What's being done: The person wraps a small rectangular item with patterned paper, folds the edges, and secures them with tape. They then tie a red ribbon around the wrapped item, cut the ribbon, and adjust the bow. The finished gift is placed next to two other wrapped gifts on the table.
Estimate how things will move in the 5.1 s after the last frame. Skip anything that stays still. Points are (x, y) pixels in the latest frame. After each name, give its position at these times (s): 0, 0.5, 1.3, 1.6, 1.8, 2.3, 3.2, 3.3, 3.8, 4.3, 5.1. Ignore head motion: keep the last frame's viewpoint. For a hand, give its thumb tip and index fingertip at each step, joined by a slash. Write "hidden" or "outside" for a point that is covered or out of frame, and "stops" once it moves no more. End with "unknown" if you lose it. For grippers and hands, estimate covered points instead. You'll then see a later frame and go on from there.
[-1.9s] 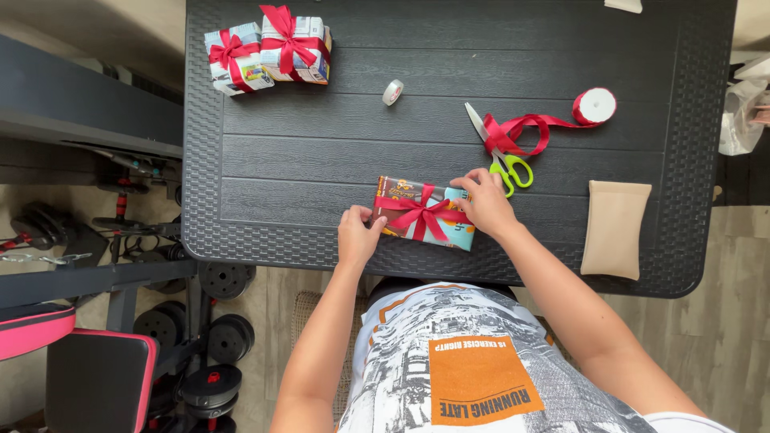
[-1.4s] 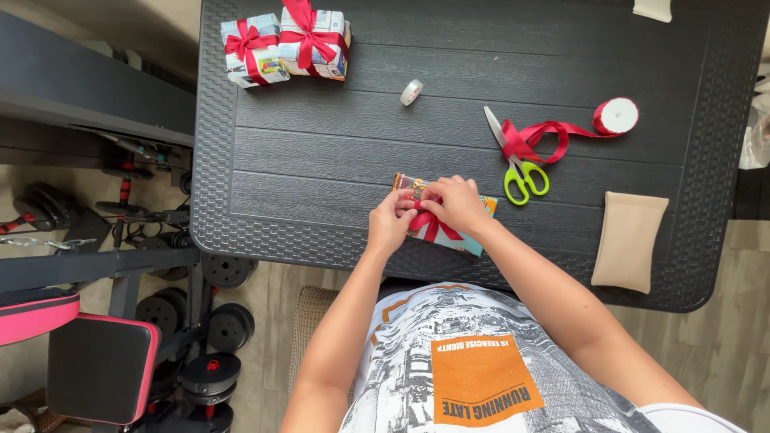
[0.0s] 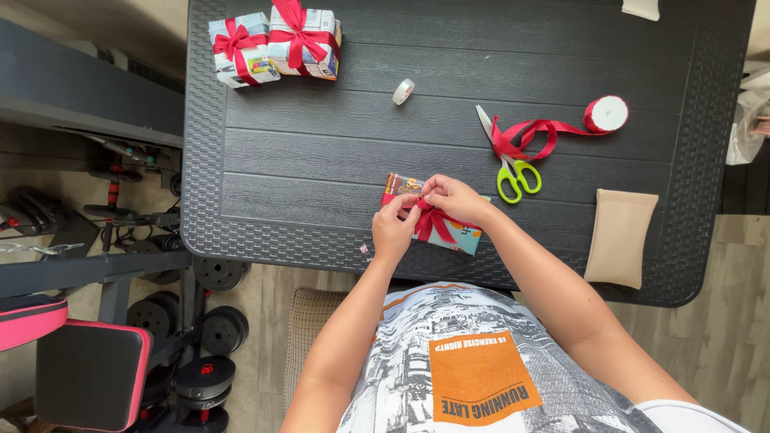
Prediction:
left hand: (420, 205)/(416, 197) (419, 213)/(416, 209) (415, 208)/(410, 208) (412, 210)/(408, 209) (413, 207)/(408, 203) (417, 203)/(413, 189) (409, 202)/(413, 189) (403, 206)/(407, 189) (406, 216)/(406, 210) (409, 203)/(400, 203) (426, 228)/(429, 232)
right hand: (428, 198)/(425, 196) (431, 205)/(419, 197) (423, 205)/(417, 197) (428, 189)/(423, 186) (434, 201)/(428, 197) (449, 217)/(456, 209) (453, 217)/(463, 220) (462, 216)/(472, 216) (456, 238)/(457, 233) (454, 228)/(461, 227) (431, 244)/(432, 243)

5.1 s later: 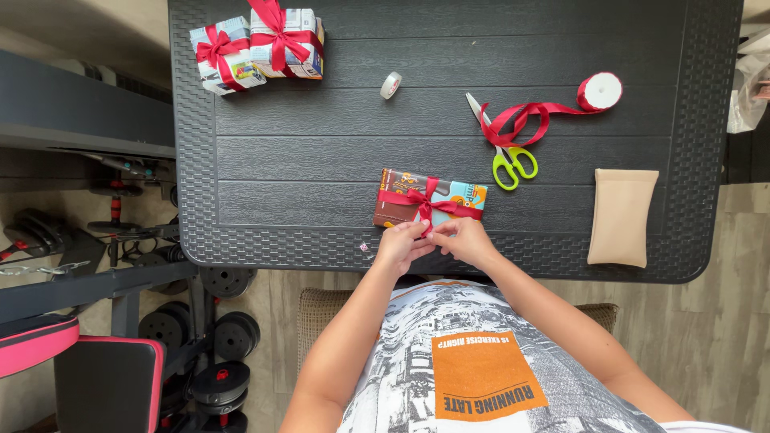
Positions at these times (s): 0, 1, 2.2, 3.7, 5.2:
left hand: (424, 221)/(428, 225) (426, 225)/(425, 231) (385, 205)/(380, 201) (428, 211)/(426, 200) (404, 189)/(396, 193)
right hand: (431, 237)/(431, 236) (422, 204)/(403, 194) (459, 212)/(464, 210) (438, 214)/(439, 204) (439, 219)/(431, 208)

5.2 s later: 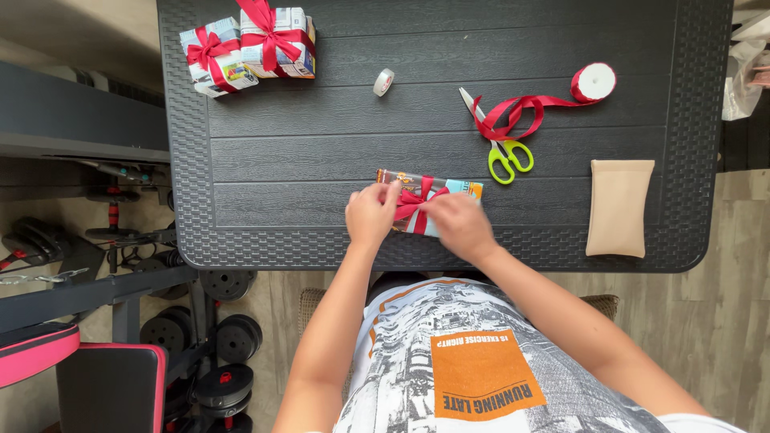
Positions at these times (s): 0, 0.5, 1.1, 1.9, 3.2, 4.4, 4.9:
flat brown and blue gift with red bow: (427, 206) (424, 208) (426, 208) (425, 207) (312, 142) (327, 216) (327, 216)
small bluish newspaper-wrapped gift with small red bow: (217, 58) (217, 58) (217, 58) (217, 58) (217, 58) (235, 85) (254, 146)
small white newspaper-wrapped gift with large red bow: (278, 43) (278, 43) (278, 43) (278, 43) (278, 43) (297, 81) (319, 145)
left hand: (398, 188)/(390, 192) (409, 186)/(405, 185) (391, 197)/(387, 177) (374, 212)/(368, 202) (249, 146)/(246, 136) (235, 129)/(227, 58) (249, 183)/(244, 116)
right hand: (434, 217)/(425, 207) (418, 245)/(413, 216) (452, 230)/(456, 197) (479, 213)/(475, 204) (337, 131)/(345, 123) (328, 111)/(311, 51) (341, 173)/(328, 114)

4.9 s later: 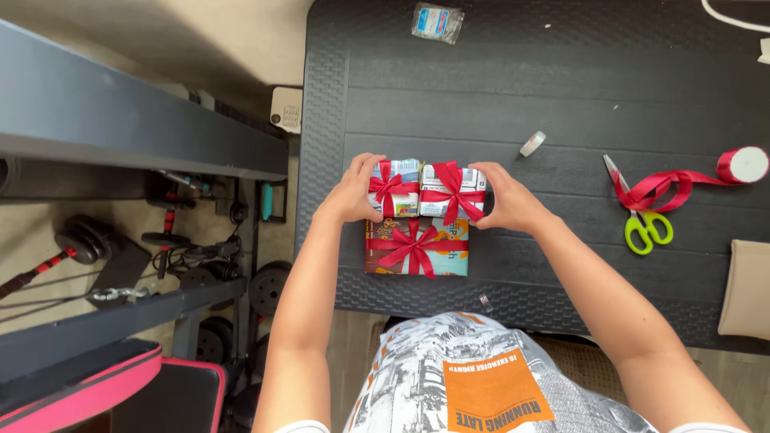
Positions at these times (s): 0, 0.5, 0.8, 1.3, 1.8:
small bluish newspaper-wrapped gift with small red bow: (392, 188) (390, 204) stops
left hand: (377, 221)/(383, 158) (371, 225)/(339, 181) (329, 239)/(357, 219) (313, 239)/(345, 216) (334, 230)/(381, 192)
right hand: (476, 223)/(472, 165) (481, 232)/(499, 183) (512, 228)/(477, 216) (549, 224)/(506, 207) (554, 206)/(498, 185)

